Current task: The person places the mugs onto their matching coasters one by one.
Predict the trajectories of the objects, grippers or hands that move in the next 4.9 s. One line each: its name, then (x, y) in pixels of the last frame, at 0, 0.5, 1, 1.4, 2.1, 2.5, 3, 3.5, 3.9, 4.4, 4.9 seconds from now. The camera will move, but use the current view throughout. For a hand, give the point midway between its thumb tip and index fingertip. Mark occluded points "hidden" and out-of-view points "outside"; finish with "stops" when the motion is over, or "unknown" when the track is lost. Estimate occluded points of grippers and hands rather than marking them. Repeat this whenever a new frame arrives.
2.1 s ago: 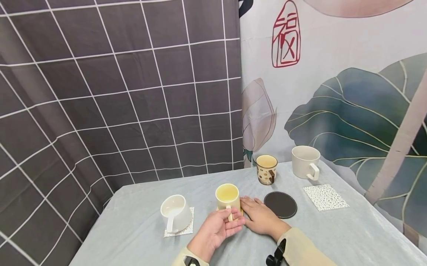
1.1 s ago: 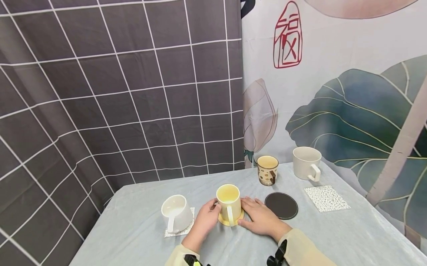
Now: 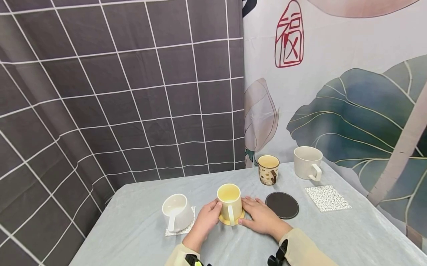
left hand: (223, 201) (224, 202) (224, 202) (225, 203) (224, 202) (224, 202) (223, 202) (222, 201) (216, 196) (223, 191) (242, 187)

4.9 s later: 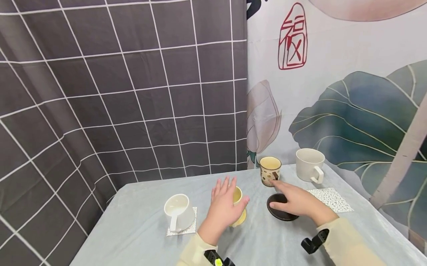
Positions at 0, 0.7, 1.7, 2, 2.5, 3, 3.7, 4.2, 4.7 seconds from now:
left hand: (244, 188) (280, 204) (281, 213) (281, 213) (280, 213) (279, 210) stops
right hand: (274, 193) (293, 203) (296, 208) (296, 207) unknown

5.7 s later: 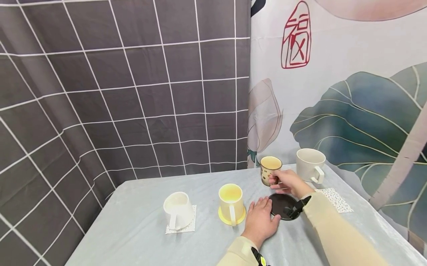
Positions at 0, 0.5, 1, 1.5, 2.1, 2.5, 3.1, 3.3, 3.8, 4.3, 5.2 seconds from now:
brown patterned mug: (271, 171) (271, 171) (270, 170) (270, 170) (274, 171) (279, 171) (282, 180) (283, 185) (285, 192) stops
right hand: (274, 179) (274, 178) (275, 177) (274, 175) (278, 175) (283, 176) (289, 188) (291, 193) (292, 202) (294, 203) (297, 199)

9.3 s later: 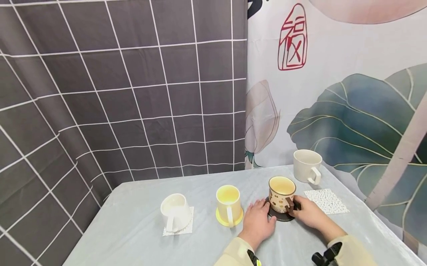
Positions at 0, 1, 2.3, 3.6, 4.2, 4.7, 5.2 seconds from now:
left hand: (275, 210) (275, 183) (337, 240) (342, 234) (339, 232) stops
right hand: (293, 207) (309, 177) (332, 191) (331, 197) stops

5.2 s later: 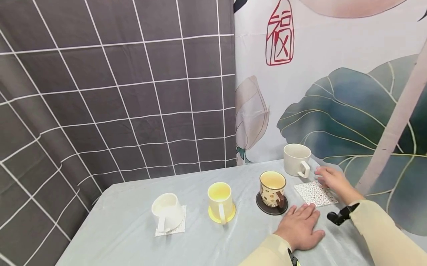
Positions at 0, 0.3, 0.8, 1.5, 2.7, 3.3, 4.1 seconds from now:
large beige mug: (297, 160) (297, 160) (296, 160) (296, 160) (299, 158) (307, 162) (317, 179)

